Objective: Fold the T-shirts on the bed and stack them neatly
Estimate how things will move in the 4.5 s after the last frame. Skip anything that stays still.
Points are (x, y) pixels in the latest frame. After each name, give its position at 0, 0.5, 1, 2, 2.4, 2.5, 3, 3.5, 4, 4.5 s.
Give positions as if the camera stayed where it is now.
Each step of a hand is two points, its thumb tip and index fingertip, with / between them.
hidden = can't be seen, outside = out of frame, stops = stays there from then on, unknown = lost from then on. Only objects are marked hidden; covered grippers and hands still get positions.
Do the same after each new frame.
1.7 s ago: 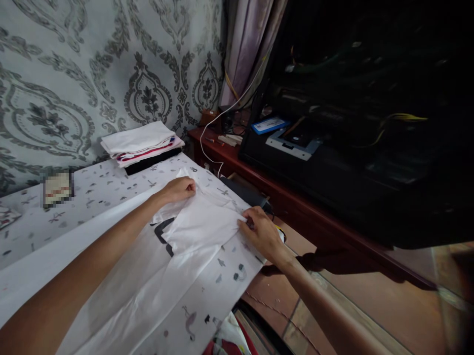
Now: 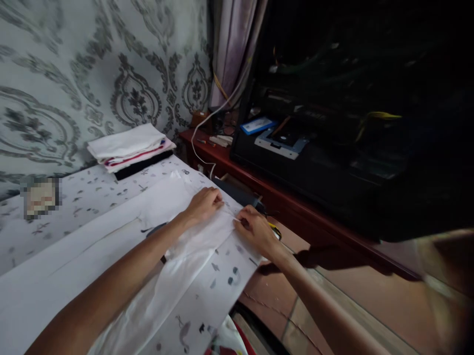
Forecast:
left hand: (218, 200)/(219, 202) (173, 170)/(181, 167) (175, 179)/(182, 176) (174, 185)/(180, 180) (174, 185)/(179, 180) (174, 185)/(179, 180) (207, 211)/(217, 216) (214, 217)/(222, 217) (208, 208)/(209, 213) (197, 197)/(198, 196)
right hand: (236, 221)/(238, 227) (233, 219)/(234, 214) (226, 188)/(217, 191) (192, 147)/(178, 152) (192, 146)/(177, 153) (197, 143)/(181, 151) (265, 187)/(237, 187) (262, 186)/(236, 188) (244, 225)/(235, 222) (240, 218)/(239, 223)

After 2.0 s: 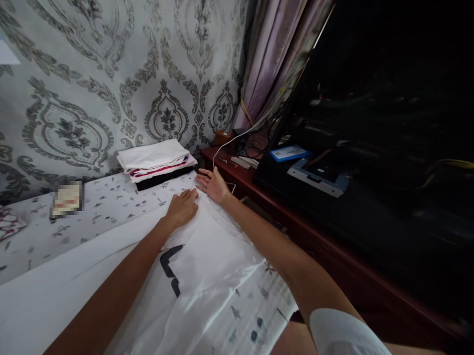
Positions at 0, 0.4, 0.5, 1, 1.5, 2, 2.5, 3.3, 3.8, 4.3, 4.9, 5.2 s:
white T-shirt with dark print: (144, 276) (144, 278) (143, 280) (142, 288) (145, 282) (144, 280) (143, 285) (130, 296) (126, 304) (139, 294) (140, 304) (129, 310)
left hand: (193, 203)/(199, 198) (193, 203)/(198, 198) (193, 203)/(198, 198) (230, 241)/(240, 248) (236, 249)/(245, 249) (229, 236)/(230, 242) (219, 222)/(220, 221) (197, 228)/(195, 226) (177, 253)/(181, 241) (200, 215)/(210, 194) (201, 223)/(206, 211) (200, 223)/(206, 217)
right hand: (215, 166)/(201, 170) (215, 165)/(200, 171) (221, 163)/(205, 169) (302, 225)/(267, 219) (298, 224)/(265, 220) (271, 264)/(260, 258) (267, 255)/(264, 260) (255, 256)/(248, 258) (195, 259)/(193, 234) (248, 254)/(248, 236) (245, 255)/(252, 255) (242, 253)/(250, 251)

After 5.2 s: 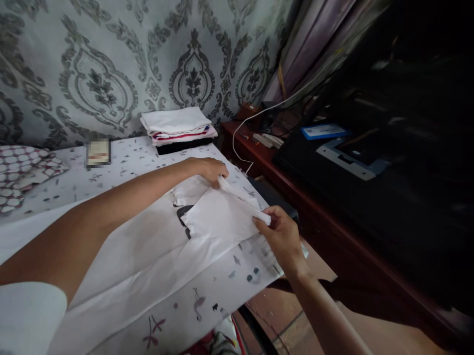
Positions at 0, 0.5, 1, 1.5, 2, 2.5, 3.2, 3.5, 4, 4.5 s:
white T-shirt with dark print: (152, 242) (95, 274) (97, 273) (98, 273) (100, 277) (100, 266) (109, 262) (117, 264) (135, 245) (126, 245)
left hand: (215, 188)/(221, 185) (172, 190)/(173, 191) (130, 215)/(146, 215) (95, 217)/(114, 217) (135, 213)/(136, 193) (176, 190)/(176, 176) (160, 170)/(164, 167) (157, 185)/(158, 180) (169, 165)/(169, 160) (152, 152)/(155, 147)
right hand: (253, 216)/(260, 217) (183, 255)/(182, 234) (159, 291)/(135, 286) (132, 321)/(127, 312) outside/(106, 295) (173, 277)/(168, 246) (185, 272)/(184, 242) (194, 251)/(206, 255) (213, 232)/(227, 241) (184, 260)/(200, 249)

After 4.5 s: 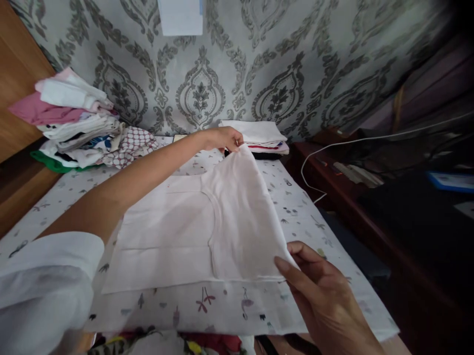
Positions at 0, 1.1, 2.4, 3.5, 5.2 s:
white T-shirt with dark print: (204, 222) (157, 224) (159, 228) (206, 221) (206, 223)
left hand: (237, 154)/(240, 150) (145, 179)/(146, 172) (169, 179)/(166, 176) (170, 206)/(177, 191) outside
right hand: (272, 255)/(280, 253) (122, 268)/(116, 269) (190, 253)/(199, 250) (244, 227)/(244, 226) (280, 231)/(281, 225)

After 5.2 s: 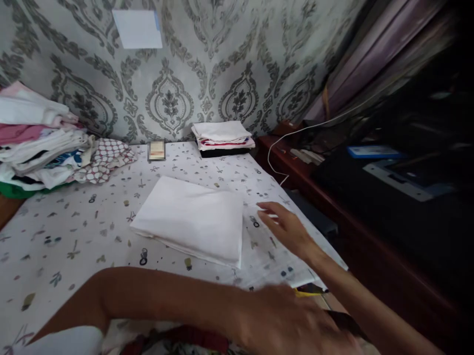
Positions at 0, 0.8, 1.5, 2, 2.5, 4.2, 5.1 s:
white T-shirt with dark print: (193, 219) (192, 220) (205, 199) (234, 104) (228, 121) (224, 127) (224, 127)
small white T-shirt with cartoon print: (35, 109) (35, 109) (35, 109) (35, 109) (35, 109) (32, 74) (153, 165)
left hand: outside (161, 187)/(157, 179) (170, 182)/(173, 174) (211, 111)/(206, 101) (207, 133)/(205, 127) outside (45, 83)/(50, 78)
right hand: (254, 211)/(255, 207) (232, 221)/(243, 210) (247, 192)/(245, 192) (258, 104)/(259, 103) unknown

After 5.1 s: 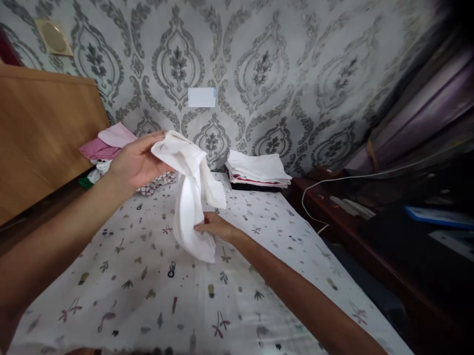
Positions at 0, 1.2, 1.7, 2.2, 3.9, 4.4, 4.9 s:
small white T-shirt with cartoon print: (193, 187) (211, 243) (192, 246) (198, 238) (219, 152) (216, 229) (231, 244)
left hand: (165, 136)/(172, 135) (180, 246)/(182, 249) (163, 206)/(157, 207) (163, 215)/(164, 211) (178, 135)/(174, 131) (166, 258)/(183, 257) unknown
right hand: (195, 229)/(192, 219) (245, 243)/(241, 246) (245, 253)/(241, 246) (249, 198)/(249, 194) (274, 148)/(285, 151) (264, 239)/(258, 236) (323, 290)/(310, 296)

